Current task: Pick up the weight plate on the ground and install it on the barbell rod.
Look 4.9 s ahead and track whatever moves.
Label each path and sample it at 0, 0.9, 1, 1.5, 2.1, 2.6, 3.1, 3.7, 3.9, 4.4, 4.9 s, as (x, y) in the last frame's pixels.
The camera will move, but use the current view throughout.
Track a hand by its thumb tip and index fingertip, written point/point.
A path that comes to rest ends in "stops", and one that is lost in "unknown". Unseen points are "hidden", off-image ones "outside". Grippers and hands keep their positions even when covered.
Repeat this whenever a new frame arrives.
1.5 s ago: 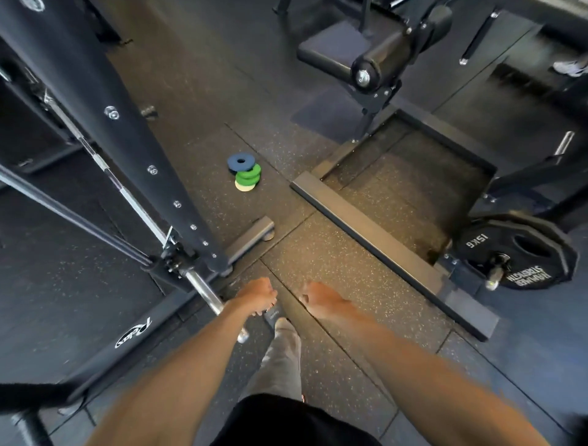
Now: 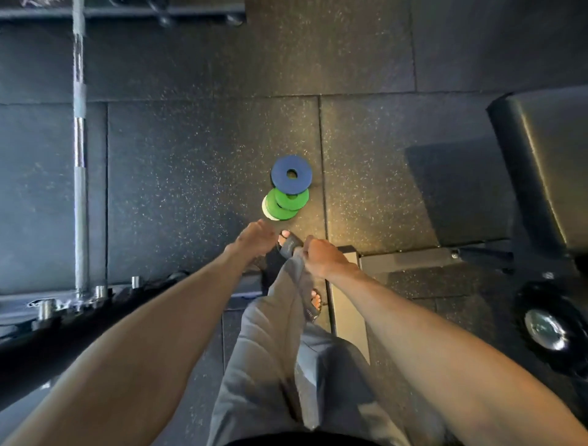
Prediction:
blue Rogue weight plate: (291, 174) (291, 174) (292, 173) (306, 187) (311, 223) (274, 285) outside outside outside outside outside
green Rogue weight plate: (292, 197) (292, 197) (292, 197) (289, 201) (280, 222) (237, 290) outside outside outside outside outside
left hand: (274, 231)/(274, 235) (287, 209)/(289, 197) (289, 208)/(291, 196) (294, 215)/(290, 202) (285, 205)/(276, 212) (223, 273)/(222, 282) outside outside outside outside outside
right hand: (304, 246)/(306, 244) (293, 196)/(289, 177) (296, 195)/(290, 175) (295, 201)/(301, 185) (306, 219)/(317, 214) (254, 286)/(266, 270) outside outside outside outside outside

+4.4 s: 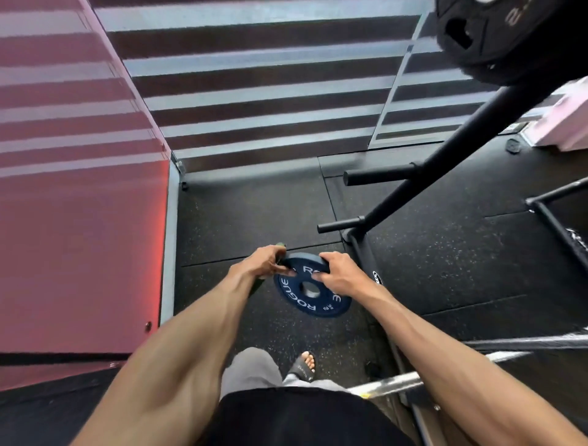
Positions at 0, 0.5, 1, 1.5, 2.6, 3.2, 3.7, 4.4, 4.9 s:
blue Rogue weight plate: (311, 286) (326, 196) (342, 168) (351, 167) (406, 164) (409, 171) stops
green Rogue weight plate: (264, 273) (290, 179) (315, 156) hidden (406, 143) (330, 153) (340, 171) (372, 173) (401, 172)
left hand: (295, 271)/(281, 260) (317, 182)/(314, 173) (338, 161)/(340, 153) (345, 165)/(344, 153) (398, 152)/(405, 149) (347, 137)/(338, 146) (358, 151)/(353, 162) (369, 166)/(370, 159) (396, 162)/(406, 160)
right hand: (312, 272)/(315, 269) (328, 185)/(332, 185) (347, 163)/(354, 161) (355, 164)/(363, 160) (413, 163)/(421, 160) (380, 162)/(396, 159) (353, 173)/(361, 180) (372, 177)/(383, 180) (400, 179)/(413, 174)

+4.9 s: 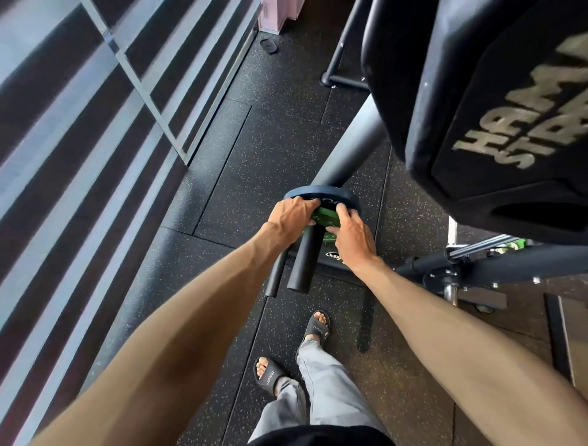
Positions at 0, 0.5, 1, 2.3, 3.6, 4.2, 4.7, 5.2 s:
green Rogue weight plate: (517, 244) (517, 244) (517, 244) (517, 244) (517, 244) (522, 246) (549, 254) outside
small white weight plate: hidden hidden (502, 248) (502, 248) (502, 248) (502, 248) (508, 245) (560, 246)
left hand: (310, 217)/(312, 203) (295, 232)/(282, 213) (392, 344)/(383, 338) outside (527, 253)/(520, 254) (509, 257)/(507, 251) (512, 254)/(509, 248) (560, 241)/(554, 237)
right hand: (333, 228)/(337, 211) (349, 277)/(363, 264) (436, 389)/(436, 387) outside (546, 261)/(543, 255) (521, 260)/(523, 251) (547, 259)/(548, 259) outside

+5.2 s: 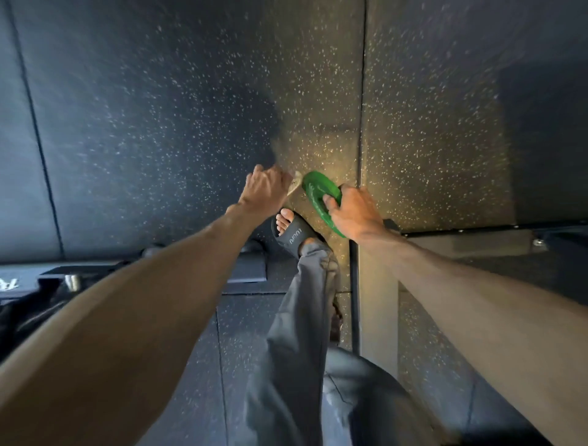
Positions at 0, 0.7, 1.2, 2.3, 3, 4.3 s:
green Rogue weight plate: (326, 202) outside outside outside outside outside
small white weight plate: (291, 184) outside outside outside outside outside
left hand: (277, 179)/(279, 165) outside outside outside outside outside
right hand: (324, 196)/(332, 202) outside outside outside outside unknown

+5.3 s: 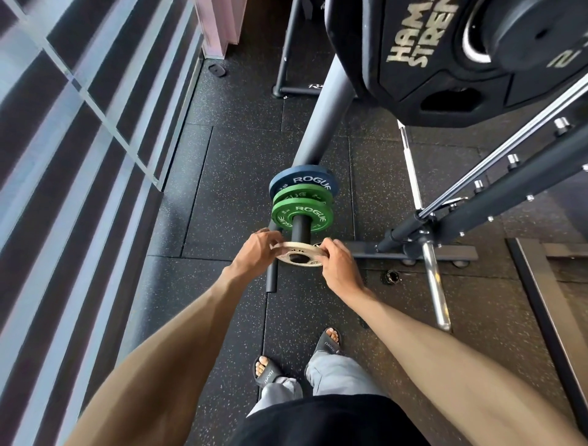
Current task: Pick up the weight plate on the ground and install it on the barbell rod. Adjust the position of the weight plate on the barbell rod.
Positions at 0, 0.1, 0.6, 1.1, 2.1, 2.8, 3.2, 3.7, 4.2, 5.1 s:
small white weight plate: (300, 254) (300, 247) (301, 234) (303, 199) (310, 201) stops
black Hammer Strength 2.5 kg plate: (492, 41) (492, 41) (492, 41) (492, 41) (492, 41) (480, 24) (468, 28) (472, 24) (468, 24) outside
left hand: (286, 247)/(281, 246) (287, 240)/(281, 237) (292, 228)/(288, 239) (295, 196)/(293, 204) outside outside outside outside outside outside
right hand: (318, 255)/(320, 256) (316, 248)/(321, 249) (314, 232)/(314, 249) (320, 196)/(318, 211) (285, 85)/(302, 118) outside outside outside outside outside

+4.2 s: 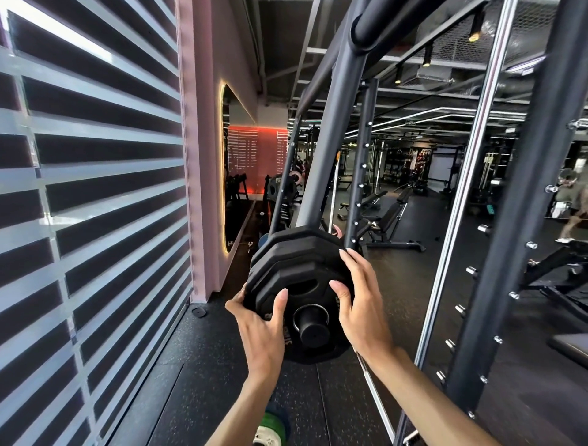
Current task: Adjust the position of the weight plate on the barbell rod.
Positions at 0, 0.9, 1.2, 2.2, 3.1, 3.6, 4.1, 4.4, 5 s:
black Hammer Strength 2.5 kg plate: (310, 320) (307, 301) (307, 302) (313, 300) hidden hidden hidden hidden hidden
left hand: (284, 293)/(253, 293) (266, 262)/(261, 252) (267, 258)/(264, 248) (88, 435)/(85, 445) (107, 361)/(102, 370) (158, 289)/(158, 294) (197, 255)/(197, 256) (211, 237)/(211, 240) (236, 227)/(235, 230)
right hand: (336, 276)/(342, 251) (351, 252)/(342, 240) (352, 252)/(342, 244) (121, 423)/(128, 426) (133, 357)/(136, 363) (169, 292)/(171, 297) (199, 253)/(200, 257) (212, 243)/(212, 244) (237, 231)/(236, 233)

